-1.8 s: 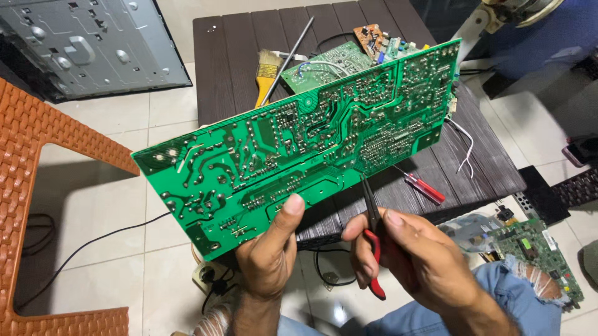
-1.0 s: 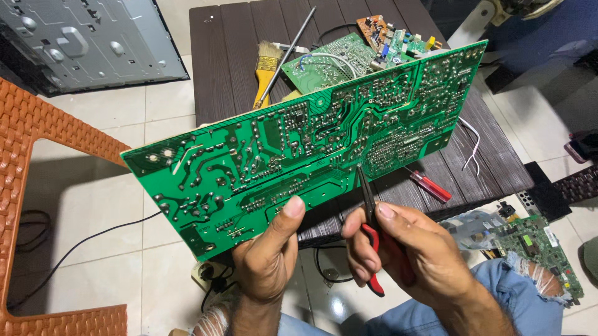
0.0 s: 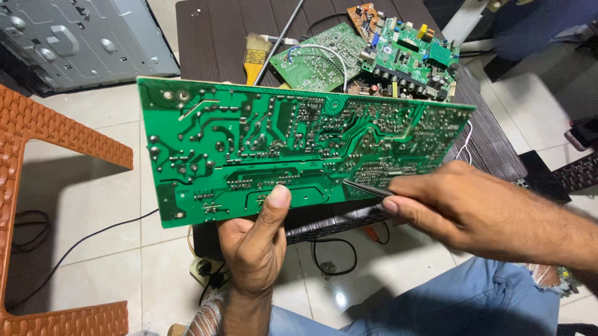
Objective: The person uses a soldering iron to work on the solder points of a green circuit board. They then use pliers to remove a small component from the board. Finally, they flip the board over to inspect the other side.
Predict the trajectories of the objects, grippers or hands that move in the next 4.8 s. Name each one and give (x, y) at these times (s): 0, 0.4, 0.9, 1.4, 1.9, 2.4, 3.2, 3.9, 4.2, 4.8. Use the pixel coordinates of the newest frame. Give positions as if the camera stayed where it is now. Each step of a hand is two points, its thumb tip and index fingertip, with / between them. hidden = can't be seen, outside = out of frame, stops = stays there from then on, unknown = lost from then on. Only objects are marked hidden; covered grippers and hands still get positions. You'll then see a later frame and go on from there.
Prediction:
large green and beige circuit board: (299, 151) (296, 144) (280, 135) (277, 134) (277, 134) (279, 130) (278, 125) (272, 135) (257, 138) (255, 142)
red-handled needle-nose pliers: (381, 193) (393, 202) (372, 155) (357, 150) (353, 148) (360, 146) (352, 140) (356, 148) (356, 151) (343, 136)
left hand: (283, 192)/(252, 165) (284, 183)/(249, 148) (276, 165)/(237, 133) (278, 160)/(227, 126) (276, 159)/(224, 128) (273, 155)/(232, 124) (270, 153)/(232, 123) (281, 169)/(243, 137) (279, 173)/(245, 143) (283, 175)/(257, 145)
right hand: (387, 209)/(406, 224) (400, 225)/(418, 224) (376, 169)/(381, 146) (362, 165)/(361, 132) (368, 155)/(363, 136) (370, 154)/(367, 137) (360, 147)/(354, 124) (360, 157)/(368, 147) (360, 149)/(351, 155) (345, 147)/(352, 147)

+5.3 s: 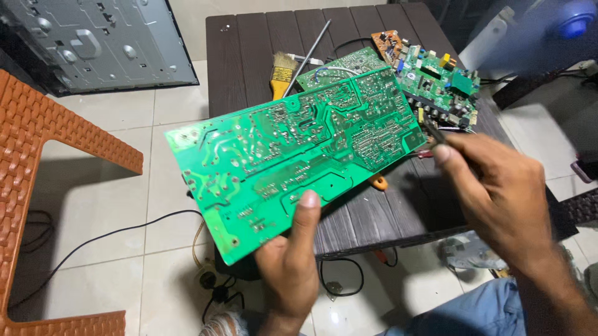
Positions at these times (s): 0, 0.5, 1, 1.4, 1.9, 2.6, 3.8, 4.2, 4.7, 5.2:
large green and beige circuit board: (299, 159) (285, 154) (381, 165) (389, 138) (356, 128) (357, 139) (374, 157) (370, 166) (362, 172) (366, 187)
red-handled needle-nose pliers: (437, 136) (452, 147) hidden hidden hidden outside stops
left hand: (308, 199)/(273, 168) (273, 196)/(243, 169) (306, 194)/(308, 179) (336, 203)/(335, 225) (324, 122)/(301, 114) (353, 111)/(313, 92) (369, 124)/(342, 138) (352, 125)/(339, 146) (345, 131)/(336, 138) (346, 133)/(330, 137)
right hand: (436, 156)/(430, 150) (434, 148)/(437, 137) (477, 164)/(473, 147) (505, 172)/(502, 188) (447, 159)/(440, 174) (410, 185)/(396, 169) (416, 180)/(404, 178) (411, 185)/(395, 181) (401, 188)/(421, 185) (401, 185)/(405, 177)

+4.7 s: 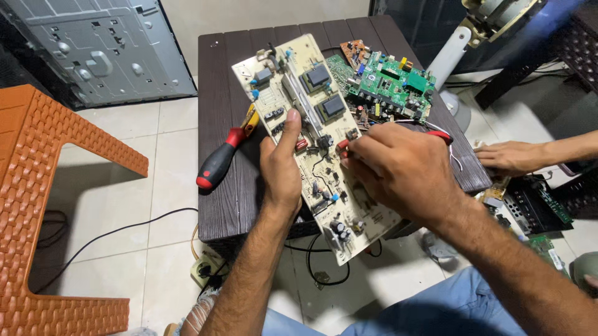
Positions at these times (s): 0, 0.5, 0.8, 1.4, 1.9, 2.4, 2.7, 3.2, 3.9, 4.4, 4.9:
large green and beige circuit board: (316, 147) (325, 164) (329, 167) (324, 162) (279, 147) (311, 150) (312, 150) (311, 148) (312, 151) (316, 150) (321, 164)
small red screwdriver: hidden hidden hidden (383, 141) (383, 141) (380, 148) (378, 153) (375, 161) (355, 167) (359, 165) (388, 125)
left hand: (296, 112)/(296, 122) (299, 115)/(298, 124) (297, 115)/(302, 115) (279, 111)/(295, 103) (236, 111)/(253, 93) (261, 95)/(286, 94) (269, 96)/(286, 94) (296, 113)/(290, 101) (312, 125)/(300, 109) (314, 128)/(302, 110) (298, 118)/(300, 116)
right hand: (345, 158)/(361, 155) (348, 157)/(352, 151) (342, 150)/(344, 147) (389, 121)/(389, 128) (397, 146)/(397, 133) (372, 141)/(378, 141) (380, 124)/(379, 124) (386, 171)/(387, 168) (366, 182)/(373, 181) (366, 168)/(375, 184) (388, 131)/(395, 130)

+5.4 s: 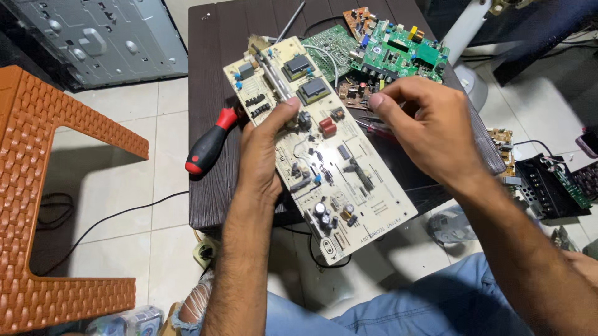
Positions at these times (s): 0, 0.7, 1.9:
large green and beige circuit board: (316, 149) (299, 116) (311, 104)
left hand: (296, 103)/(290, 93) (299, 112)/(291, 90) (315, 112)/(312, 90)
right hand: (371, 99)/(376, 110) (339, 142)/(326, 131) (339, 160)/(320, 142)

